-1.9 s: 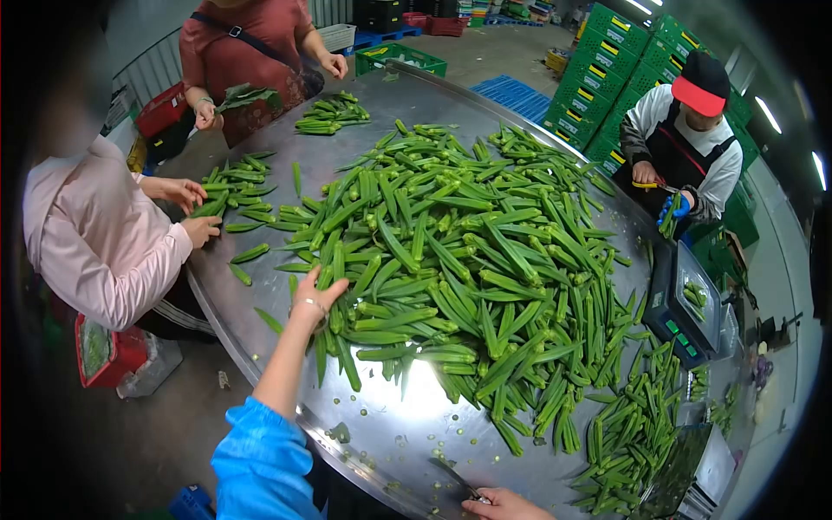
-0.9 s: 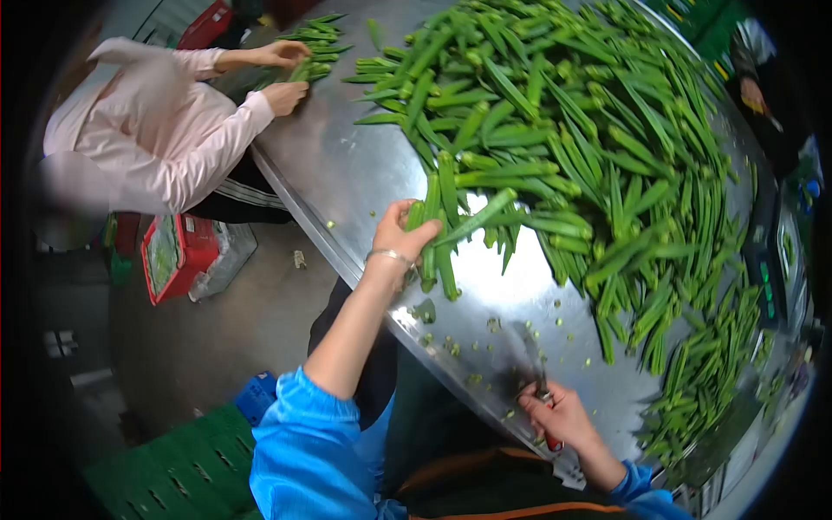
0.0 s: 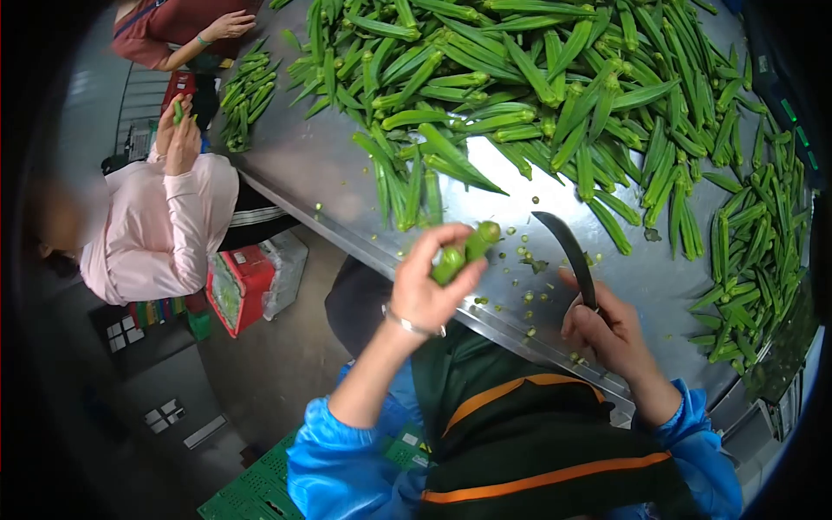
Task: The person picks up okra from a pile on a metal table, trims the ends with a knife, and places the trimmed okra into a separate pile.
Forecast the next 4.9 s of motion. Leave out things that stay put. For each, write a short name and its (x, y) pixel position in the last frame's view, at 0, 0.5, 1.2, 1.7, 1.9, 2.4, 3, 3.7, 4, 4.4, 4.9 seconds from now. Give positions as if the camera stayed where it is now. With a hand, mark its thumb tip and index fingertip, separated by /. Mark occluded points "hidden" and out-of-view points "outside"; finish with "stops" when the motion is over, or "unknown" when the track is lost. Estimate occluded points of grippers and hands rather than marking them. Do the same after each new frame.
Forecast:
curved knife with red handle: (578, 270) (463, 339) (475, 366) (465, 376) (461, 389) (553, 318) (543, 280) (518, 324) (503, 333) (583, 294) (547, 314)
bunch of green okra: (463, 253) (455, 354) (488, 390) (491, 384) (495, 387) (385, 247) (426, 288) (467, 348) (471, 356) (485, 267) (478, 321)
left hand: (478, 266)/(462, 234) (484, 366)/(467, 327) (482, 432)/(521, 379) (482, 436)/(515, 369) (483, 442)/(520, 378) (412, 261)/(398, 240) (419, 255)/(427, 244) (507, 342)/(485, 337) (505, 352)/(478, 347) (462, 261)/(488, 245) (510, 325)/(494, 288)
right hand: (568, 324)/(560, 279) (527, 347)/(501, 319) (520, 363)/(488, 347) (524, 361)/(489, 344) (516, 371)/(485, 352) (553, 339)/(549, 328) (523, 321)/(521, 292) (546, 340)/(537, 305) (544, 332)/(527, 305) (581, 321)/(575, 311) (574, 330)/(571, 296)

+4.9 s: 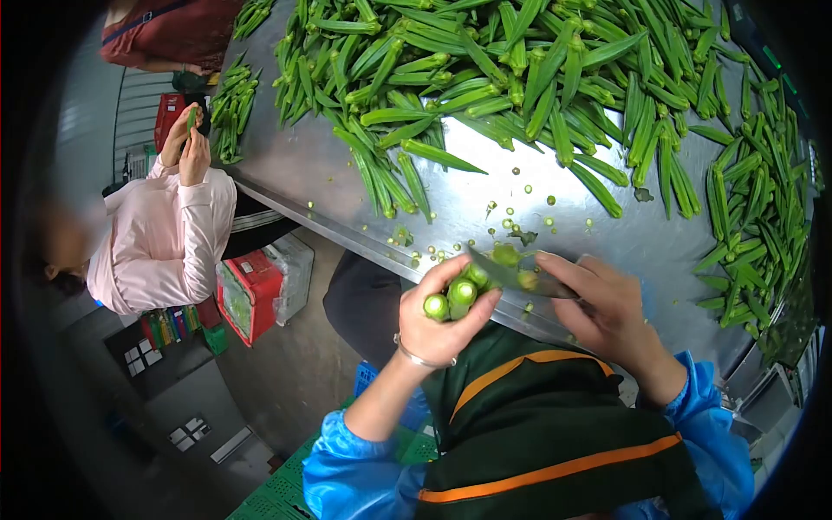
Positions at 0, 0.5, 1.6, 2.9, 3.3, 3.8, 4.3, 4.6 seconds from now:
curved knife with red handle: (526, 279) (521, 291) (548, 256) (609, 276) (539, 253) (533, 242) (537, 240) (555, 234)
bunch of green okra: (458, 294) (457, 339) (406, 298) hidden hidden hidden hidden hidden
single green okra pod: hidden hidden (211, 183) (211, 183) (256, 173) (217, 177) (211, 138) hidden
left hand: (492, 296)/(470, 259) (462, 331)/(465, 306) (379, 293)/(372, 230) (352, 178)/(324, 161) (287, 173)/(280, 160) (226, 177)/(223, 177) (339, 143)/(321, 141) (341, 163)/(320, 156)
right hand: (559, 295)/(547, 258) (557, 291)/(537, 258) (549, 296)/(537, 290) (580, 297)/(572, 302) (511, 283)/(506, 287) (511, 276)/(506, 281) (515, 269)/(509, 272) (530, 260)/(523, 264)

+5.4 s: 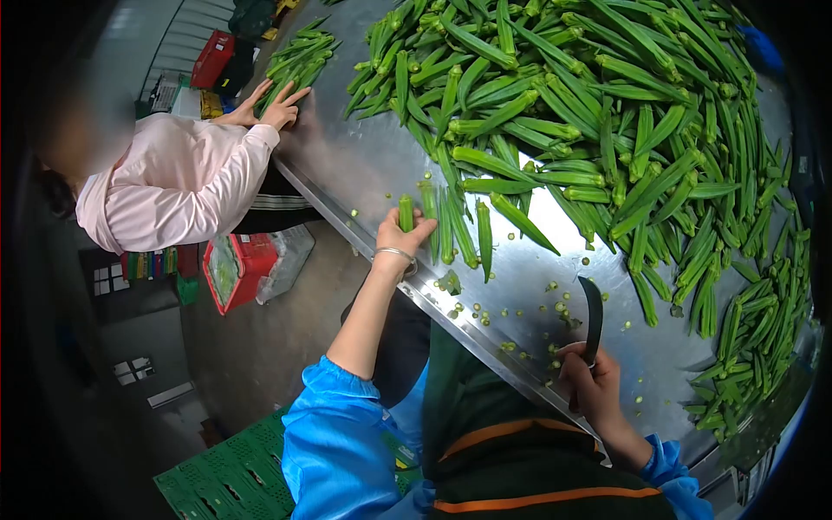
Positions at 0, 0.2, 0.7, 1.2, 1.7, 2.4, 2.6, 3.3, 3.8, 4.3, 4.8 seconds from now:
curved knife with red handle: (593, 338) (597, 333) (595, 326) (599, 329) (602, 327) (615, 386) (550, 396) (521, 448) (548, 391) (603, 371) hidden
bunch of green okra: (406, 214) (400, 229) (435, 220) (480, 246) (497, 257) (524, 379) (528, 394) (533, 442) (528, 455) (513, 384) (482, 269)
left hand: (433, 221)/(414, 212) (429, 235)/(419, 224) (450, 225)/(427, 209) (455, 255)/(481, 225) (476, 273)/(488, 246) (531, 395)/(549, 363) (533, 404)/(549, 375) (534, 461)/(556, 447) (533, 467)/(549, 445) (529, 407)/(533, 374) (467, 277)/(475, 259)
right hand: (571, 356)/(563, 354) (572, 355)/(565, 354) (573, 350)/(566, 349) (577, 353)/(569, 351) (578, 355)/(572, 351) (587, 386)/(594, 351) (585, 396)/(586, 370) (566, 426)/(550, 413) (574, 404)/(564, 384) (593, 384)/(592, 364) unknown

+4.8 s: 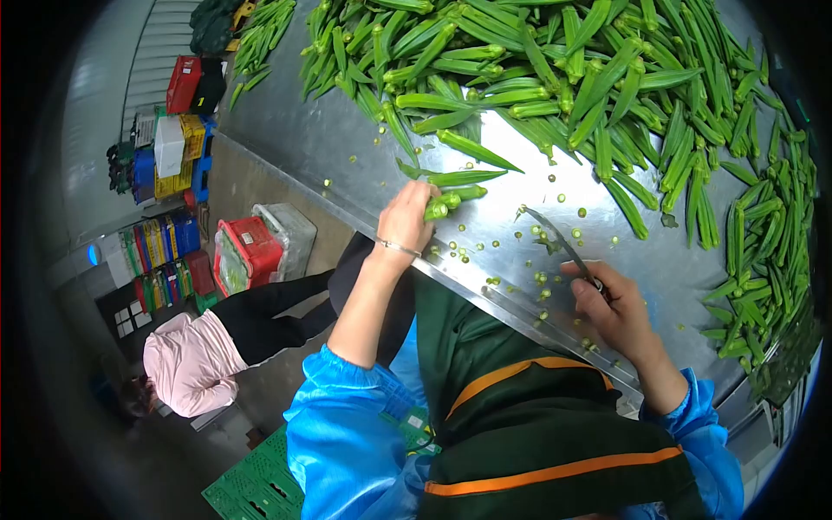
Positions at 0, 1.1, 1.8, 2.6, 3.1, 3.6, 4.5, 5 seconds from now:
curved knife with red handle: hidden (517, 293) (595, 246) (588, 250) (517, 287) (624, 237) (729, 339) (724, 303)
bunch of green okra: (443, 204) (484, 305) (428, 176) (506, 295) (486, 310) (480, 267) (817, 262) hidden
left hand: (431, 215)/(432, 195) (513, 324)/(511, 288) (464, 174)/(452, 168) (528, 285)/(517, 272) (528, 308)/(514, 278) (462, 233)/(490, 208) (797, 273)/(784, 255) (679, 110)/(691, 86)

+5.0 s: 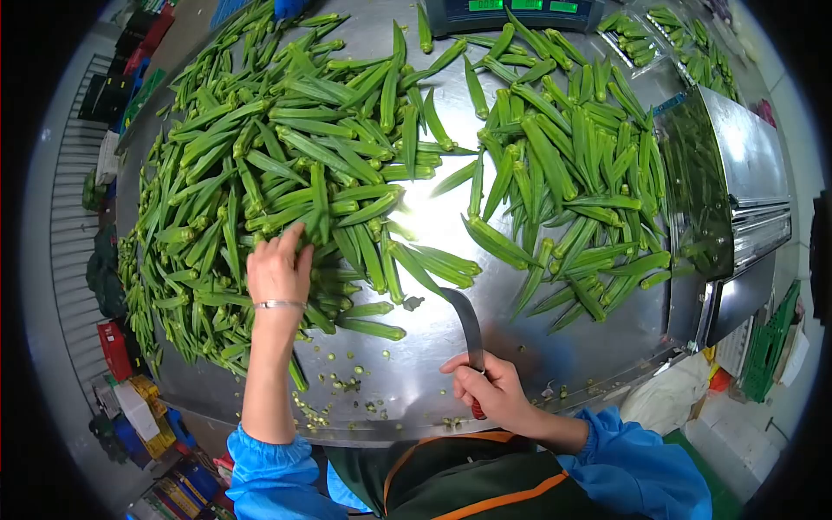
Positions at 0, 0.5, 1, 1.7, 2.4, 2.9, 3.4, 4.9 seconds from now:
curved knife with red handle: (473, 346) (512, 292) (459, 264) (436, 345) (354, 435) (366, 446) (392, 426) (413, 401)
bunch of green okra: hidden (357, 304) (351, 347) (379, 383) (357, 439) (363, 466) (373, 473) (363, 448)
left hand: (309, 251)/(299, 224) (376, 334)/(365, 313) (371, 370)/(363, 343) (385, 392)/(379, 369) (374, 445)/(362, 421) (369, 483)/(374, 460) (381, 488)/(381, 466) (365, 450)/(344, 436)
right hand: (460, 373)/(445, 368) (486, 318)/(481, 310) (462, 289)/(463, 263) (417, 385)/(408, 370) (395, 421)/(357, 409) (402, 439)/(370, 425) (413, 427)/(384, 415) (426, 408)/(409, 394)

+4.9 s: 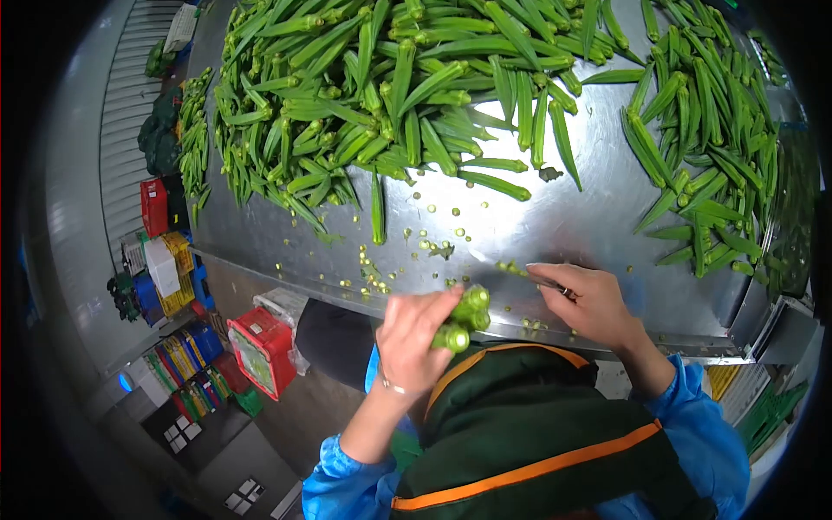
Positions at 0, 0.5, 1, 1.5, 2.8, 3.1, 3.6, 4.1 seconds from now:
curved knife with red handle: (536, 277) (606, 224) (482, 293) (524, 174) (591, 176) (603, 175) (497, 309) (497, 263)
bunch of green okra: (465, 318) (503, 200) (461, 327) (429, 292) (421, 272) (445, 275) (454, 336) (457, 342)
left hand: (461, 324)/(454, 294) (501, 211)/(501, 185) (490, 318)/(475, 290) (453, 305)/(440, 251) (438, 275)/(419, 222) (484, 285)/(465, 225) (495, 323)/(470, 286) (484, 324)/(460, 300)
right hand: (547, 289)/(535, 267) (593, 253)/(580, 244) (535, 294)/(512, 258) (528, 184)/(525, 161) (569, 187)/(579, 161) (568, 204)/(575, 186) (538, 299)/(518, 255) (538, 289)/(513, 254)

